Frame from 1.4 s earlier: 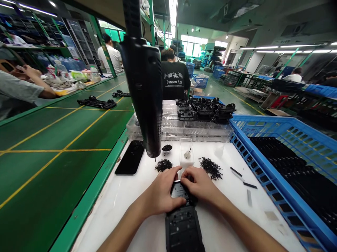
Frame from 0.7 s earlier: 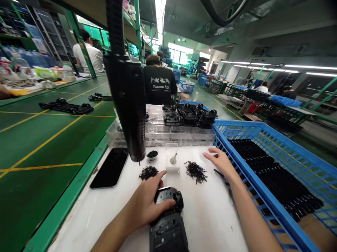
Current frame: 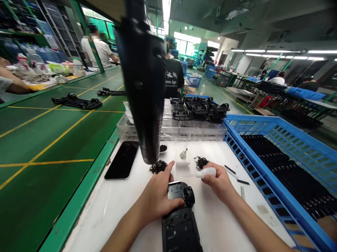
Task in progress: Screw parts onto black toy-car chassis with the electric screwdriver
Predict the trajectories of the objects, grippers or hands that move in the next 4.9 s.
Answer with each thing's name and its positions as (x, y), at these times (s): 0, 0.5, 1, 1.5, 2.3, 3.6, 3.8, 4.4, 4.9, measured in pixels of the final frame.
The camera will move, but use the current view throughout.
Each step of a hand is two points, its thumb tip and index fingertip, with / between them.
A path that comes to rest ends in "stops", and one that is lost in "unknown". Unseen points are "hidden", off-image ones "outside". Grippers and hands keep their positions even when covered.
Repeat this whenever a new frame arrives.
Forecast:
small white squeeze bottle: (207, 173) (201, 170) (201, 170) (200, 171) (199, 172) (206, 173) stops
left hand: (182, 200)/(175, 162) (181, 197)/(176, 167) (182, 197)/(175, 184) (183, 198)/(175, 186) (183, 198)/(176, 185) (184, 204)/(175, 187) (184, 204)/(175, 187) (184, 204)/(175, 186) (185, 207)/(174, 187)
right hand: (203, 176)/(205, 175) (196, 172)/(202, 177) (196, 173)/(202, 177) (195, 174)/(202, 178) (194, 174)/(201, 178) (205, 173)/(209, 177) (204, 173)/(208, 177) (204, 174)/(209, 179) (205, 173)/(211, 179)

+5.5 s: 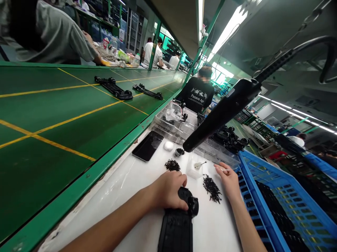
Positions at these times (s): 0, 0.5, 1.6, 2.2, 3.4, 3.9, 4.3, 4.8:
small white squeeze bottle: (222, 170) (218, 167) (213, 168) stops
thin metal applicator stick: (202, 165) (202, 165) (193, 187) (205, 178) (197, 188) (213, 169) (202, 162) (202, 162)
left hand: (187, 213)/(183, 190) (186, 209)/(183, 189) (187, 210)/(183, 189) (186, 209)/(183, 189) (187, 209)/(184, 190) (187, 209)/(183, 189) (186, 210)/(183, 189) (190, 205)/(187, 189)
right hand: (218, 167)/(220, 163) (214, 166)/(218, 161) (200, 186)/(196, 185) (213, 179)/(209, 178) (204, 188)/(200, 187) (225, 170)/(220, 170) (204, 166)/(207, 161) (222, 183)/(218, 187)

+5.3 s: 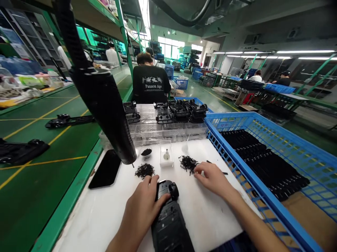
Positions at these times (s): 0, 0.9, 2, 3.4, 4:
black toy-car chassis: (170, 221) (184, 244) (180, 245) outside (182, 251)
left hand: (164, 190)/(159, 180) (179, 248)/(180, 228) outside (152, 226)/(148, 217) (153, 227)/(148, 219)
right hand: (197, 174)/(195, 174) (191, 227)/(193, 221) outside (166, 213)/(165, 216) (166, 212)/(165, 214)

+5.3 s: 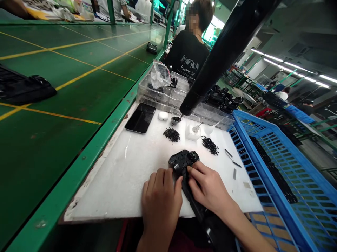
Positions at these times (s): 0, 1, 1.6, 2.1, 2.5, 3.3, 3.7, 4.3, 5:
left hand: (176, 177)/(173, 174) (176, 177)/(172, 173) (175, 176)/(172, 172) (175, 177)/(173, 171) (174, 177)/(173, 171) (175, 176)/(173, 171) (175, 176)/(173, 171) (176, 177)/(175, 172) (188, 188)/(190, 191)
right hand: (193, 177)/(187, 176) (195, 182)/(185, 170) (193, 172)/(184, 169) (198, 172)/(184, 172) (200, 170)/(193, 171) (196, 174)/(190, 168) (195, 172)/(190, 168) (196, 174)/(192, 172) (199, 200)/(195, 194)

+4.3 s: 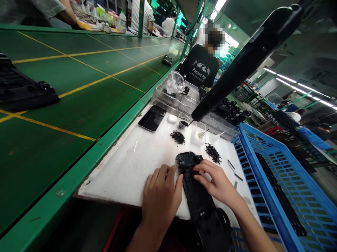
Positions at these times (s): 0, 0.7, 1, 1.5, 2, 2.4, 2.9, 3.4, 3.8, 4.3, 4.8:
left hand: (178, 176)/(178, 171) (189, 184)/(190, 189) (190, 186)/(188, 200) (191, 190)/(192, 196) (182, 180)/(182, 167) (182, 173)/(181, 161) (181, 172)/(180, 163) (181, 172)/(182, 162) (181, 172)/(182, 163) (181, 172)/(182, 162) (181, 172)/(187, 161)
right hand: (197, 177)/(194, 174) (198, 198)/(195, 190) (197, 196)/(190, 189) (198, 196)/(194, 194) (197, 171)/(196, 174) (196, 171)/(194, 173) (196, 170)/(194, 173) (195, 169)/(194, 173) (196, 168)/(193, 172) (196, 176)/(191, 180) (209, 169)/(203, 161)

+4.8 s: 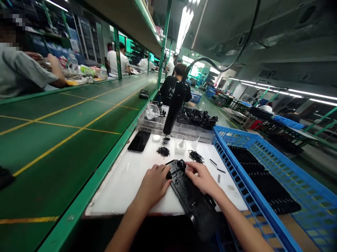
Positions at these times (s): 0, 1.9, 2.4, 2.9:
black toy-car chassis: (191, 196) hidden hidden (186, 175)
black electric screwdriver: (175, 109) hidden hidden (166, 148)

